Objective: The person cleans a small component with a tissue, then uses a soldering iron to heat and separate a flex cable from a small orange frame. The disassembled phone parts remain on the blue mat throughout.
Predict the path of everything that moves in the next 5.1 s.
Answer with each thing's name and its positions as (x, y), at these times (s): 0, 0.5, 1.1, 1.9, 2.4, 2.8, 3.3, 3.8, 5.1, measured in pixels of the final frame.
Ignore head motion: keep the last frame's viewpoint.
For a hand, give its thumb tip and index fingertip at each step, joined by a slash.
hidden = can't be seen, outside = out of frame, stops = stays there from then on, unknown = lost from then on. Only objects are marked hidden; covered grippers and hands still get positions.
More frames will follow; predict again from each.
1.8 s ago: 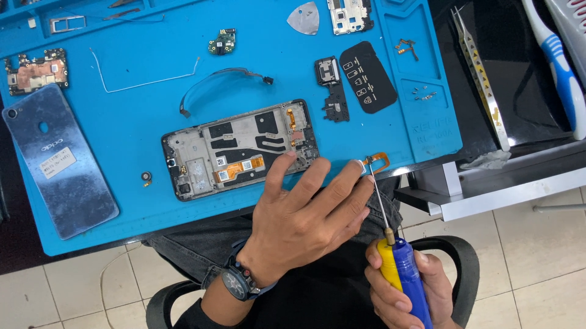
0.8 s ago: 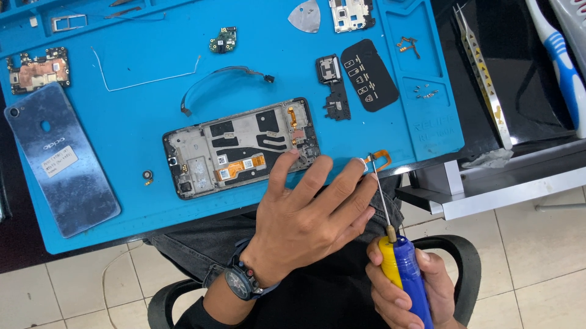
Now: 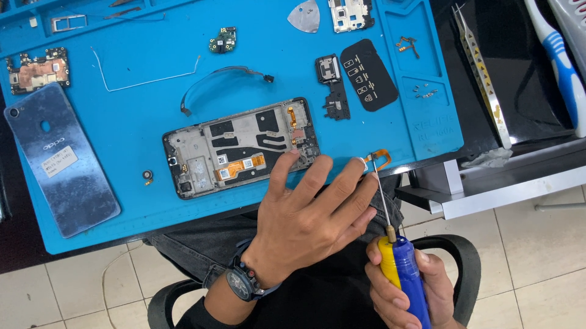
blue and yellow rotary tool with metal rod: (403, 268) (402, 267) (404, 268) (413, 277) (390, 297) (367, 317) outside outside (382, 293)
orange fingerprint sensor flex cable: (377, 160) (377, 159) (377, 159) (377, 156) (367, 154) stops
left hand: (372, 204)/(367, 178) (373, 203)/(368, 178) (374, 202)/(371, 175) (372, 210)/(364, 181) (348, 219)/(361, 219) (298, 270)/(291, 258) (263, 312)/(240, 315) (249, 313)/outside (263, 222)/(261, 213)
right hand: (416, 250)/(379, 260) (417, 251)/(377, 261) (418, 252)/(379, 260) (433, 269)/(389, 271) (403, 292)/(358, 293) (372, 317)/(339, 320) outside outside (372, 296)/(351, 284)

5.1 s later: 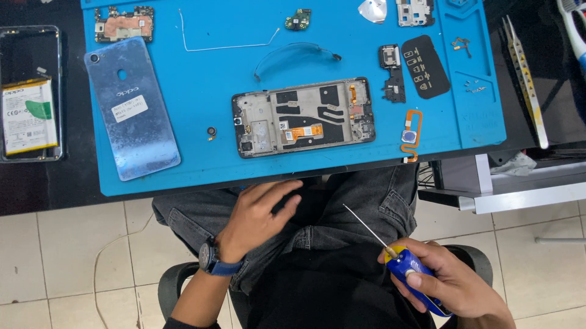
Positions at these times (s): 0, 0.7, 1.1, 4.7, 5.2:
blue and yellow rotary tool with metal rod: (412, 274) (395, 276) (415, 273) hidden hidden
left hand: (297, 199)/(295, 191) (302, 233)/(290, 249) (262, 219)/(258, 229) (280, 182)/(269, 189) (270, 190)/(260, 198)
right hand: (404, 273)/(378, 267) (383, 292)/(370, 267) (399, 288)/(388, 261) unknown

